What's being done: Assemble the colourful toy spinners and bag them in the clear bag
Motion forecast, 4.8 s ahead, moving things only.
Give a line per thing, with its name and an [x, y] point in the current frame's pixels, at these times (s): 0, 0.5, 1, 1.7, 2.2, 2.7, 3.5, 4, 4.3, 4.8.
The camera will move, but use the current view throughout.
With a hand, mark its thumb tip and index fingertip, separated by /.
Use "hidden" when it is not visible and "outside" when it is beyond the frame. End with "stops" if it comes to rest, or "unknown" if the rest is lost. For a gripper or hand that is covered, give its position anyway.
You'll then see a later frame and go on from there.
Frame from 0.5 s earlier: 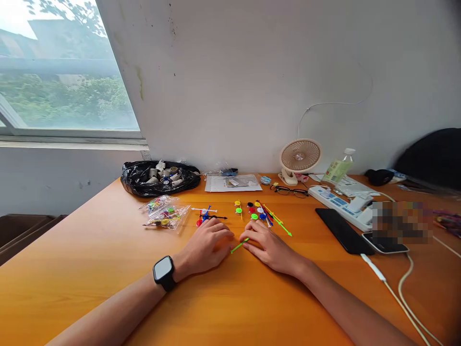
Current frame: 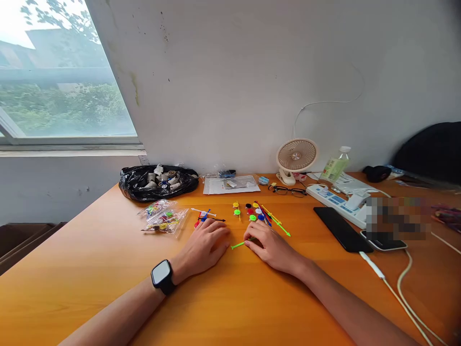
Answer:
green spinner top: [237, 212] [237, 212] [237, 212] [233, 247] stops
green spinner stick: [240, 244] [246, 216] [245, 218] [237, 239] [240, 246] [240, 248] hidden hidden hidden hidden
left hand: [228, 244]/[233, 235] [225, 243]/[233, 230] [225, 244]/[233, 230] [228, 242]/[234, 240] [225, 250]/[237, 249] [232, 260]/[238, 252] [226, 238]/[231, 226] [227, 239]/[233, 227] [227, 240]/[235, 227] [239, 268]/[247, 237]
right hand: [247, 240]/[247, 244] [256, 225]/[247, 227] [249, 230]/[245, 225] [240, 241]/[239, 242] [242, 248]/[239, 251] [239, 247]/[241, 248] [249, 223]/[242, 228] [245, 222]/[237, 225] [243, 224]/[239, 225] [247, 222]/[242, 220]

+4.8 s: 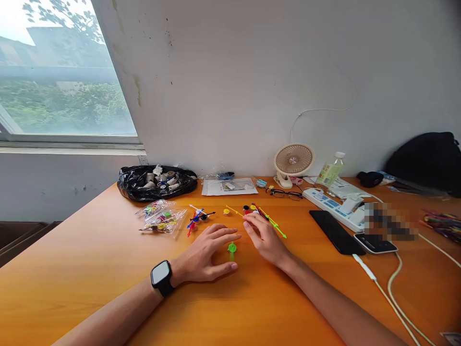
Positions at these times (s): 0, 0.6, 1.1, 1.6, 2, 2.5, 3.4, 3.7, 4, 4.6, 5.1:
green spinner top: [232, 248] [232, 248] [232, 247] [212, 216] [206, 216] stops
yellow spinner top: [226, 211] [226, 211] [237, 223] [233, 248] [232, 247] [233, 249] [242, 290] [240, 267] [232, 242] [233, 237] [232, 243]
yellow spinner stick: [236, 212] [237, 216] [248, 224] [244, 232] [234, 241] [234, 246] hidden hidden hidden hidden hidden
left hand: [236, 267]/[244, 237] [239, 276]/[246, 237] [236, 269]/[239, 250] [225, 239]/[229, 222] [225, 243]/[230, 244] [228, 251]/[233, 253] [243, 305]/[254, 267] [242, 277]/[251, 273] [228, 247]/[234, 254] [228, 247]/[237, 235] [227, 241]/[233, 226]
right hand: [245, 223]/[240, 221] [243, 226]/[241, 227] [256, 215]/[269, 234] [253, 219]/[262, 239] [238, 243]/[240, 242] [242, 248]/[239, 255] [255, 215]/[246, 224] [243, 233]/[241, 238] [236, 245]/[233, 242] [240, 230]/[239, 227] [263, 207]/[261, 214]

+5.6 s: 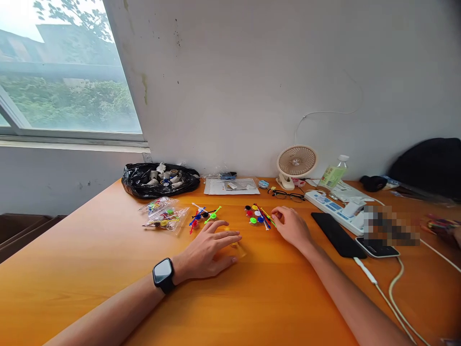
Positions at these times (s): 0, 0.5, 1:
left hand: [236, 261]/[245, 238] [235, 259]/[243, 241] [211, 224]/[212, 213]

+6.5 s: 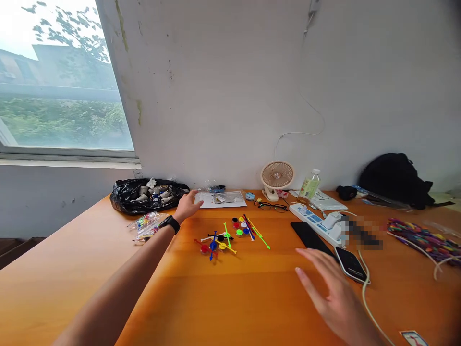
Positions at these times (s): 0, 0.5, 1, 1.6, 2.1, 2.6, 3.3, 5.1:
clear plastic bag: [204, 196] [204, 189] [224, 180] [216, 190] [212, 194] [214, 194] [216, 206] [213, 192]
left hand: [204, 200]/[200, 193] [201, 179]/[197, 179] [211, 175]/[211, 166] [202, 189]/[202, 188] [202, 196]/[217, 190] [204, 201]/[226, 189] [218, 221]/[233, 198] [186, 167]/[202, 177]
right hand: [301, 271]/[297, 252] [275, 276]/[269, 261] [236, 175]/[239, 166] [229, 184]/[232, 176] [214, 191]/[216, 192] [215, 186]/[216, 185] [220, 222]/[210, 221] [208, 220]/[198, 175]

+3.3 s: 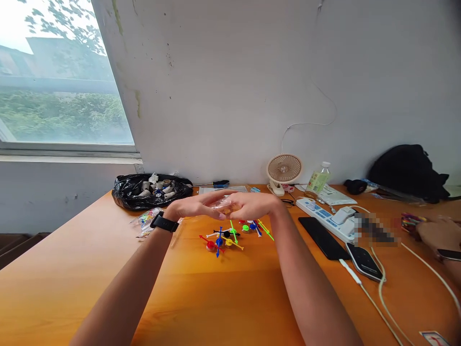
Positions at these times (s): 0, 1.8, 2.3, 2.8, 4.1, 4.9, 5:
green spinner top: [233, 231] [233, 231] [233, 231] [233, 231] [235, 228] [222, 179] [223, 177]
clear plastic bag: [223, 203] [219, 188] [208, 187] [218, 206] [210, 202] [215, 192] [214, 193]
left hand: [226, 219]/[241, 194] [190, 161]/[207, 172] [174, 155]/[188, 177] [222, 218]/[237, 203] [206, 212]/[209, 200] [212, 198]/[220, 194] [212, 198]/[220, 194]
right hand: [228, 220]/[218, 219] [216, 218]/[204, 170] [226, 196]/[217, 196] [224, 219]/[220, 220] [227, 224]/[227, 221] [231, 168]/[229, 169] [232, 168]/[231, 169]

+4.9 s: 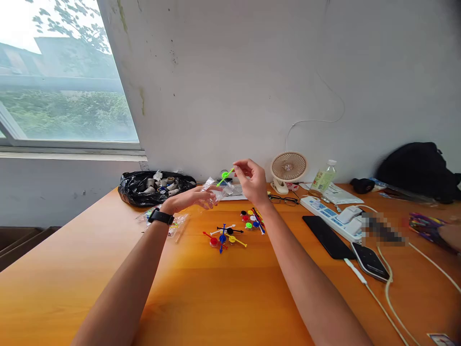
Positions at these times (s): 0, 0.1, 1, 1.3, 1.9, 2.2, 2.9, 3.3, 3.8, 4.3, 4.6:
black toy spinner: [230, 231] [230, 231] [230, 231] [230, 230] [243, 180] [231, 175] [219, 201] [214, 195] hidden hidden hidden
green spinner top: [225, 176] [227, 175] [212, 199] [208, 207] [207, 208] [212, 209] [224, 202] [221, 197] [208, 190] [211, 198] [233, 234]
clear plastic bag: [218, 189] [218, 190] [211, 193] [209, 192] [211, 192] [215, 193] [223, 192] [223, 188] [220, 185] [220, 187] [239, 223]
left hand: [215, 196]/[223, 191] [215, 195]/[223, 191] [216, 187]/[214, 196] [216, 180]/[222, 189] [208, 179]/[222, 189] [214, 182]/[228, 189] [213, 194]/[232, 185] [215, 204]/[225, 189] [208, 193]/[214, 177] unknown
right hand: [234, 165]/[233, 166] [235, 165]/[235, 166] [233, 230]/[230, 225] [223, 234]/[217, 229] [247, 171]/[248, 170] [239, 167]/[239, 164] [231, 173]/[230, 175] [243, 172]/[242, 171] [233, 183]/[235, 185] [232, 170]/[237, 170] [224, 173]/[229, 176]

